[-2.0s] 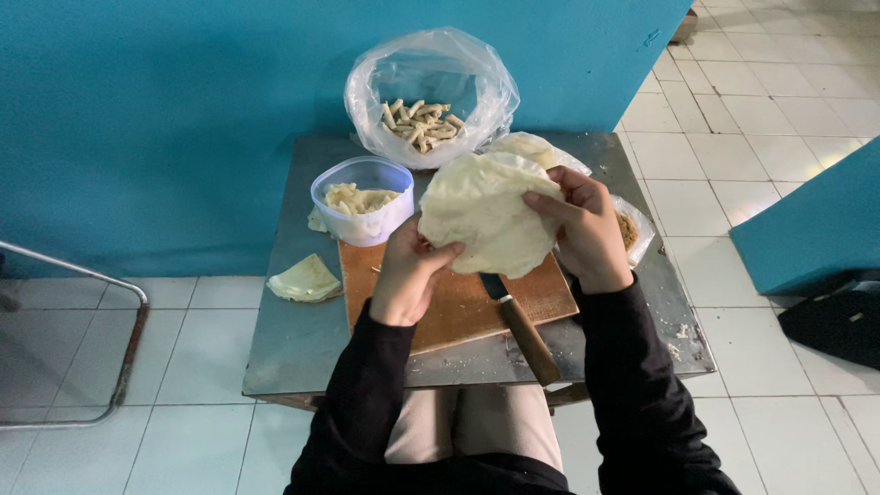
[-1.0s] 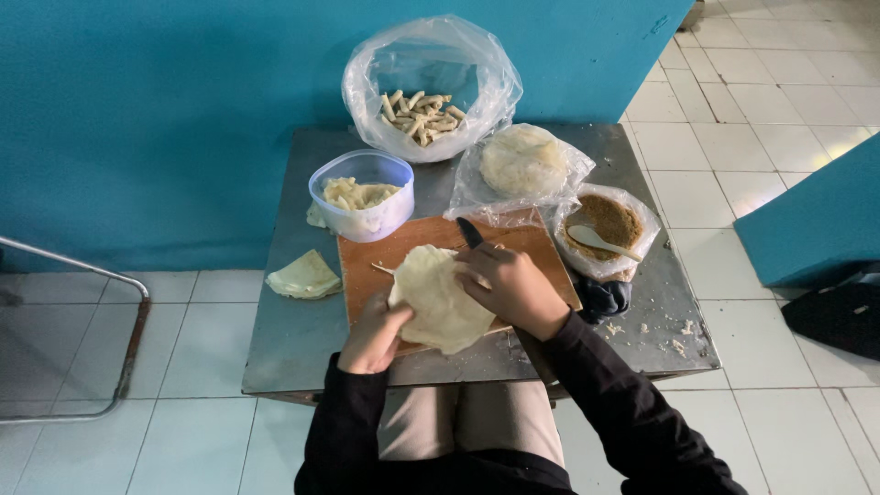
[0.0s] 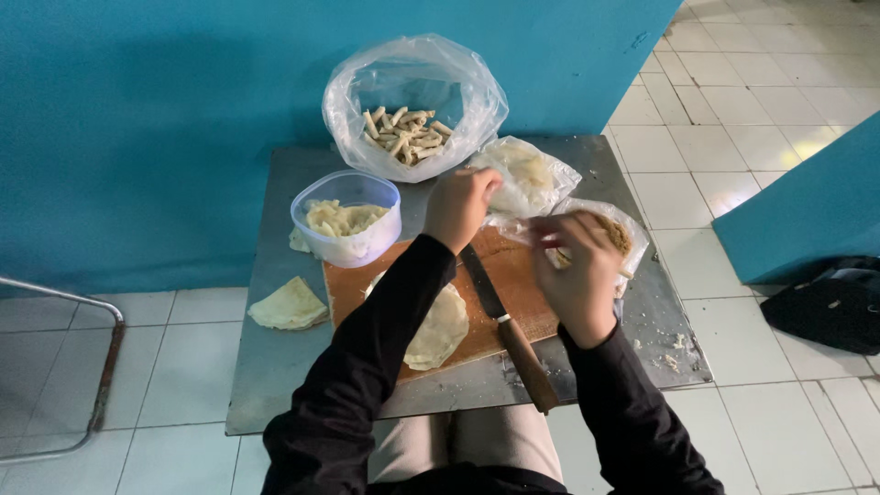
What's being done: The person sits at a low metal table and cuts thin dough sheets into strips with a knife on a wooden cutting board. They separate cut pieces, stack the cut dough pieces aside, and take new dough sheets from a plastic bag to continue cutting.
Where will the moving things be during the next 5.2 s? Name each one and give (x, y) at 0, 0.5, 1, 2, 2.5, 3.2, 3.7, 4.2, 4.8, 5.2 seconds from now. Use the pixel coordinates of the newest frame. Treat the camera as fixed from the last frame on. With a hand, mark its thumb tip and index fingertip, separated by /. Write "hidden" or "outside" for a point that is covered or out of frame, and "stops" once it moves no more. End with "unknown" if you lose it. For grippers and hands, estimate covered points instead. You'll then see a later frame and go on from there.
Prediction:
thick stack of round dough sheets: (520, 177) (520, 177) (520, 177) (518, 176) (523, 176) (537, 169) (486, 205) (480, 219) (491, 243) (501, 256)
clear plastic dough bag: (520, 188) (525, 190) (518, 191) (524, 194) (524, 190) (607, 166) (559, 219) (503, 235) (524, 259) (506, 260)
left hand: (496, 184)/(496, 185) (500, 181)/(495, 179) (482, 176)/(480, 172) (498, 196)/(498, 187) (493, 200)/(494, 193) (470, 168)/(461, 136) (426, 167)/(434, 185) (363, 131)/(374, 138) (439, 205)/(418, 197) (417, 188)/(409, 178)
right hand: (536, 238)/(531, 227) (514, 228)/(515, 191) (488, 204)/(487, 195) (495, 209)/(489, 191) (476, 197)/(478, 183) (557, 144)/(557, 120) (565, 195)/(542, 193) (551, 218)/(516, 210) (559, 244)/(539, 243) (564, 250)/(536, 243)

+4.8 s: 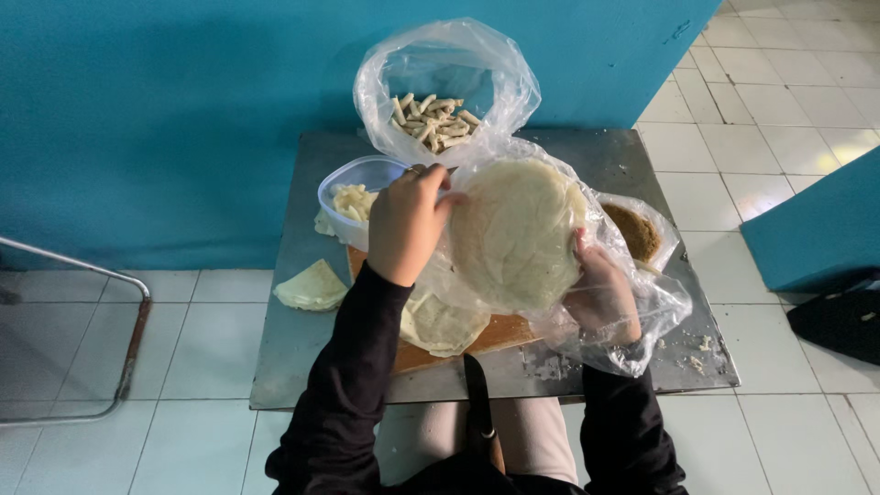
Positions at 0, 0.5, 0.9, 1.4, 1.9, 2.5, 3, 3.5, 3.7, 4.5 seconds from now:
thick stack of round dough sheets: (517, 234) (527, 247) (533, 256) (579, 289) (783, 262) (531, 236) (507, 266) (515, 269) stops
clear plastic dough bag: (550, 252) (532, 251) (518, 256) (496, 241) (491, 282) (467, 257) (459, 243) stops
thin layer of dough sheets: hidden hidden hidden hidden hidden hidden hidden (502, 263) (509, 250) (473, 256)
left hand: (465, 194)/(444, 185) (444, 176)/(436, 165) (405, 149)/(401, 148) (325, 127)/(333, 139) (395, 183)/(384, 180) (407, 178)/(399, 145) (467, 255)/(464, 249) (481, 312)/(483, 306) (482, 328)/(483, 312) (440, 265)/(460, 254)
right hand: (584, 239)/(562, 237) (588, 245)/(559, 237) (592, 261)/(563, 245) (652, 298)/(635, 284) (824, 311)/(838, 288) (535, 288)/(517, 268) (490, 326)/(498, 295) (517, 275)/(518, 277) (540, 245)/(538, 244) (506, 312)/(497, 287)

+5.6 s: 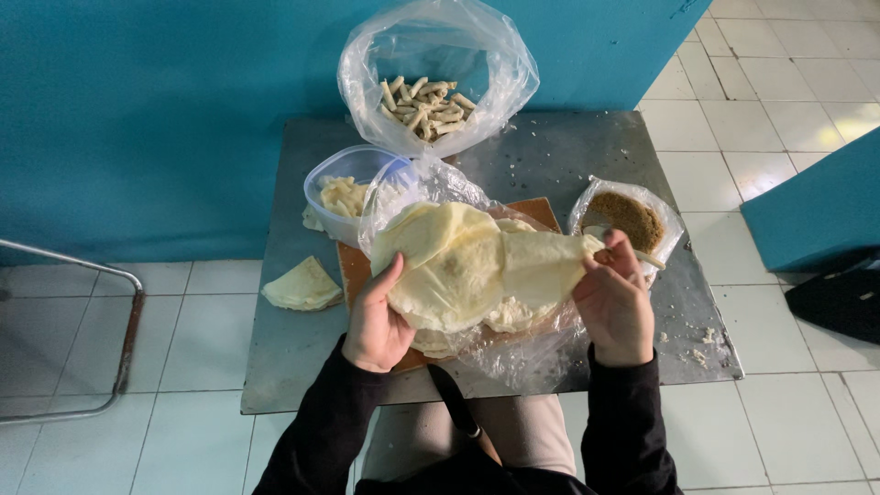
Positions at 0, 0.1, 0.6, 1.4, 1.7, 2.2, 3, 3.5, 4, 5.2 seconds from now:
small stack of round dough sheets: (436, 333) (436, 333) (436, 333) (436, 333) (436, 333) (436, 333) (436, 333) (436, 333) (436, 304) (432, 303)
thin layer of dough sheets: (440, 265) (442, 266) (428, 271) (425, 291) (425, 291) (425, 291) (425, 291) (425, 291) (434, 299) (429, 297)
single thin dough sheet: (545, 265) (560, 265) (555, 267) (501, 280) (477, 293) (470, 321) (487, 309) (579, 192) hidden hidden
left hand: (394, 258)/(421, 241) (392, 258)/(418, 241) (381, 262)/(402, 241) (485, 289)/(485, 284) (460, 288)/(451, 284) (467, 296)/(482, 268) (469, 268)/(492, 237) (403, 276)/(387, 261) (419, 282)/(404, 247) (402, 285)/(355, 276)
right hand: (595, 260)/(608, 236) (614, 258)/(631, 236) (582, 248)/(584, 217) (562, 264)/(573, 253) (547, 289)/(543, 268) (531, 295)/(527, 300) (547, 292)/(521, 285) (566, 226)/(563, 219) (442, 273)/(447, 254) (448, 256)/(448, 245)

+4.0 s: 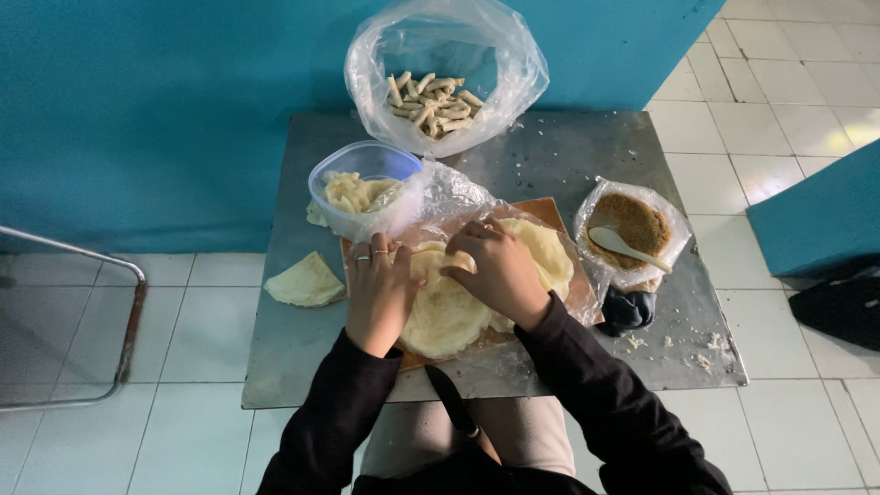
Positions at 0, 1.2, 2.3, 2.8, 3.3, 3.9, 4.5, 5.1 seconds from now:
knife with wooden handle: (470, 429) (470, 429) (470, 429) (470, 429) (470, 429) (470, 429) (470, 429) (429, 444)
small stack of round dough sheets: (439, 302) (434, 300) (447, 293) (426, 266) (422, 272) (420, 273) (432, 262) (437, 271)
thick stack of round dough sheets: (527, 267) (527, 267) (519, 276) (573, 214) (591, 113) (569, 155) stops
clear plastic dough bag: (465, 237) (465, 237) (478, 244) (572, 186) (631, 81) (584, 118) (564, 141) (563, 141)
left hand: (422, 280)/(408, 244) (405, 282)/(358, 272) (409, 284)/(413, 274) (395, 270)/(384, 271) (397, 278)/(376, 249) (402, 278)/(369, 241) (415, 248)/(411, 225) (419, 250)/(419, 213)
right hand: (446, 271)/(451, 252) (451, 254)/(452, 244) (500, 255)/(505, 205) (598, 184)/(604, 145) (634, 99)/(636, 74) (606, 127)/(615, 102) (540, 181)/(536, 150) (448, 451)/(452, 439)

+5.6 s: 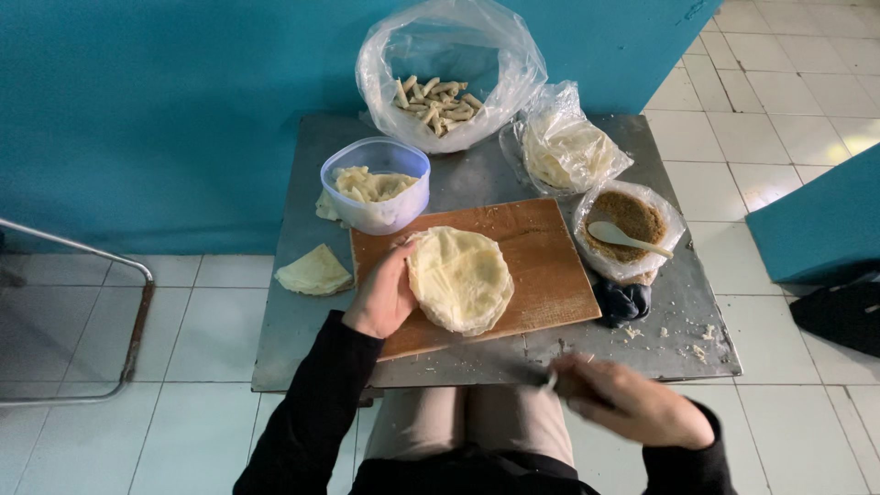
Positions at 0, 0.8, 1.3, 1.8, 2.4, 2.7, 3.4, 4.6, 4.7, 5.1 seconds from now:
knife with wooden handle: (547, 378) (508, 236) (549, 217) (493, 241) (495, 240) (543, 216) (729, 147) (452, 265) (520, 198) (557, 129)
small stack of round dough sheets: (459, 279) (460, 279) (457, 284) (455, 282) (451, 282) (459, 290) (460, 286) (304, 279) (356, 278) (475, 293)
round creased dough sheet: hidden (462, 256) (492, 254) (454, 266) (452, 279) (464, 274) (610, 199) (465, 263) (491, 248) (596, 133)
left hand: (411, 243)/(428, 232) (457, 283)/(438, 227) (428, 284)/(420, 247) (467, 292)/(453, 252) (428, 295)/(435, 259) (428, 297)/(441, 261) (432, 294)/(436, 271) (259, 295)/(248, 272) (317, 286)/(313, 269) (449, 280)/(446, 255)
right hand: (564, 404)/(547, 366) (480, 270)/(486, 259) (516, 253)/(523, 243) (467, 278)/(472, 269) (465, 277)/(473, 267) (504, 250)/(516, 237) (656, 172)/(680, 166) (453, 295)/(464, 263) (517, 224)/(527, 223) (544, 166)/(565, 136)

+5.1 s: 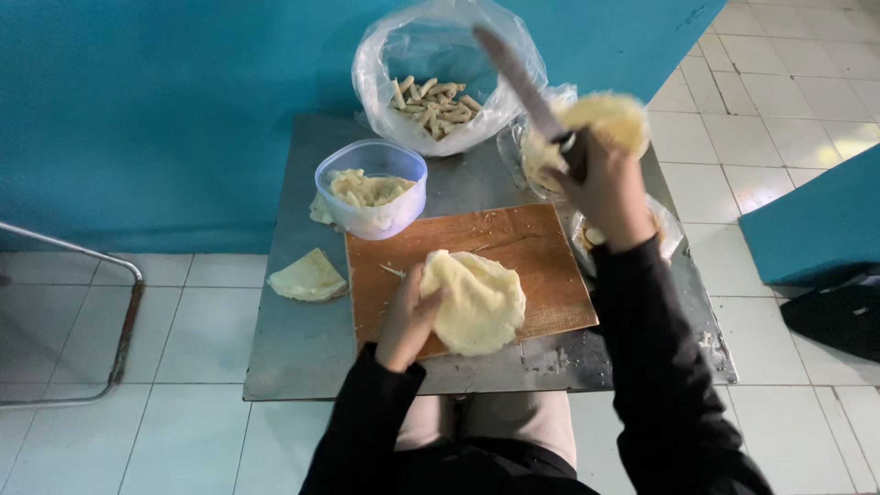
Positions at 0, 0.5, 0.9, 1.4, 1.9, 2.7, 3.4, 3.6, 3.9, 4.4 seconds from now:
knife with wooden handle: (555, 133) (491, 235) (503, 204) (496, 298) (502, 301) (499, 306) (489, 311) (490, 309) (539, 283) (501, 308)
small stack of round dough sheets: (473, 301) (472, 302) (474, 280) (459, 280) stops
round creased dough sheet: (594, 138) (573, 153) stops
left hand: (445, 284)/(442, 258) (446, 268)/(452, 256) (441, 264)/(430, 224) (439, 271)/(439, 246) (451, 271)/(447, 240) (437, 268)/(429, 244) (408, 248)/(407, 221) (435, 266)/(432, 240) (456, 279)/(450, 245) (458, 280)/(450, 243)
right hand: (541, 170)/(563, 140) (483, 273)/(502, 239) (492, 237)/(518, 212) (493, 317)/(497, 265) (511, 271)/(522, 269) (464, 257)/(474, 257) (460, 264)/(474, 260) (461, 255)/(476, 256) (500, 225)/(507, 228) (465, 254)/(479, 260)

